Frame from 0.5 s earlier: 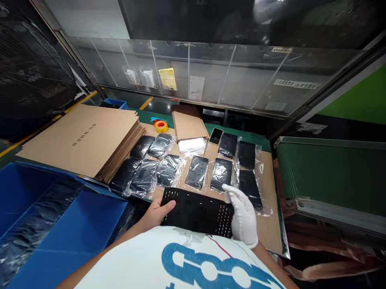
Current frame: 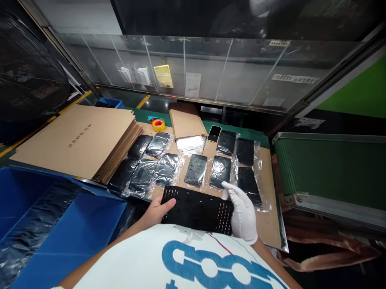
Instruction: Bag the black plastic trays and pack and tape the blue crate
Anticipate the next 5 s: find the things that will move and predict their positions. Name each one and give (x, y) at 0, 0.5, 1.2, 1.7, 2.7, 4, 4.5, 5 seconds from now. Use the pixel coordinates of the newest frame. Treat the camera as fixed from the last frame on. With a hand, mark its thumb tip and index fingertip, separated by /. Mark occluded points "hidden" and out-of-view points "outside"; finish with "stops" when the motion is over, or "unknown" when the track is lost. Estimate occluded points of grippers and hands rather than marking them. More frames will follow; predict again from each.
black perforated plastic tray: (197, 210) (197, 208) (208, 193) (223, 181) (210, 163) (204, 150) (207, 147) (207, 146)
left hand: (176, 200)/(180, 198) (177, 198)/(180, 196) (188, 199)/(193, 189) (187, 149)/(189, 148) (189, 141)/(187, 144) (189, 142)/(187, 145) stops
right hand: (230, 190)/(223, 184) (230, 190)/(223, 183) (237, 181)/(224, 184) (235, 191)/(234, 185) (224, 169)/(222, 168) (214, 152)/(215, 155) stops

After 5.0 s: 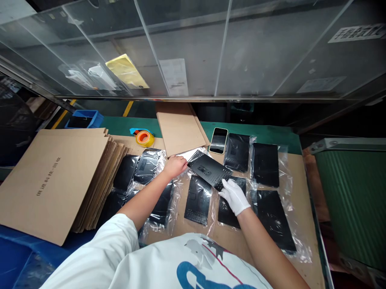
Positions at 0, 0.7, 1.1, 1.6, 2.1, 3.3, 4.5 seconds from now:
black perforated plastic tray: (209, 170) (200, 170) (199, 171) (198, 173) (187, 176) (188, 275) outside
clear plastic bag: (194, 158) (191, 164) (191, 165) (192, 168) (186, 177) (187, 278) outside
left hand: (187, 164)/(185, 165) (181, 169)/(182, 172) (179, 168)/(178, 172) (183, 170)/(184, 175) (194, 196)/(193, 199) (173, 245)/(174, 262) outside
right hand: (220, 180)/(225, 184) (207, 185)/(209, 182) (207, 185)/(209, 183) (205, 185)/(207, 183) (200, 188)/(202, 187) (189, 274)/(187, 269) outside

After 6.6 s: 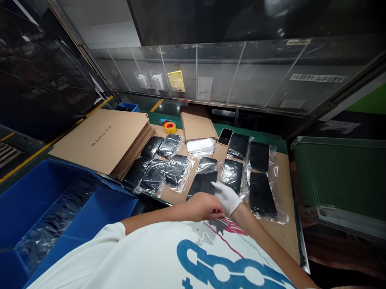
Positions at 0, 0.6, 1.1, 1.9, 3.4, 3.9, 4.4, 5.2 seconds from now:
black perforated plastic tray: (203, 188) (204, 175) (202, 167) (205, 165) stops
clear plastic bag: (203, 189) (204, 176) (202, 168) (205, 165) stops
black perforated plastic tray: hidden hidden hidden hidden (303, 195) (229, 183) (220, 180) (226, 192)
left hand: (223, 216)/(223, 218) (192, 201)/(194, 200) (189, 174)/(192, 170) (197, 149)/(196, 142) (255, 180)/(255, 175) (191, 161)/(194, 138) (185, 153)/(185, 148) (199, 169)/(202, 165)
right hand: (212, 180)/(213, 183) (209, 166)/(208, 169) (209, 169)/(212, 165) (234, 183)/(237, 179) outside/(354, 160) (277, 206)/(282, 188) (276, 184)/(262, 170) (248, 192)/(245, 188)

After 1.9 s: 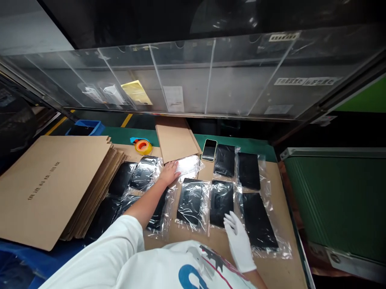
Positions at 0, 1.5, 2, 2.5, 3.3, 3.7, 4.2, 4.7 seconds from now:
black perforated plastic tray: hidden outside outside outside (219, 261) (215, 230) (204, 198) (194, 182)
left hand: (180, 173)/(178, 162) outside unknown

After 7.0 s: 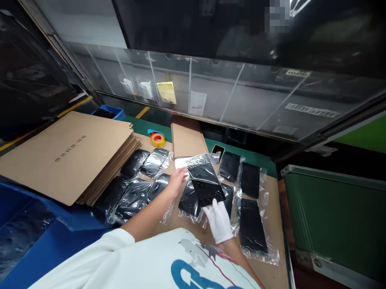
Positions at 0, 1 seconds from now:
black perforated plastic tray: (205, 180) (200, 212)
clear plastic bag: (201, 173) (198, 230)
left hand: (186, 168)/(186, 168) (192, 250)/(190, 247)
right hand: (214, 199)/(212, 194) (211, 229)/(209, 220)

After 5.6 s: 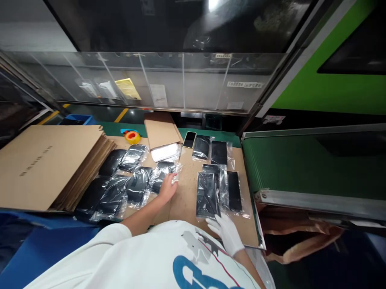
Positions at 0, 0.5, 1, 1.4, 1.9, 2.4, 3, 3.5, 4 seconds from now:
black perforated plastic tray: (208, 194) (184, 179) (184, 179) (184, 179) (184, 179) (184, 179) hidden hidden hidden
clear plastic bag: (208, 196) (184, 180) (184, 180) (184, 180) (184, 180) (184, 180) hidden hidden hidden
black perforated plastic tray: hidden hidden hidden (334, 146) (351, 143) (315, 149) (192, 217) (3, 219) hidden
left hand: (175, 182)/(177, 174) (155, 190)/(157, 198) (161, 193)/(160, 194) (156, 199)/(156, 199) unknown
right hand: (217, 218)/(219, 213) (187, 198)/(187, 199) (197, 210)/(196, 211) (249, 174)/(248, 169) (342, 138)/(345, 138) (314, 148)/(314, 144) (232, 180)/(228, 167) (148, 207)/(155, 166) (151, 211)/(149, 215)

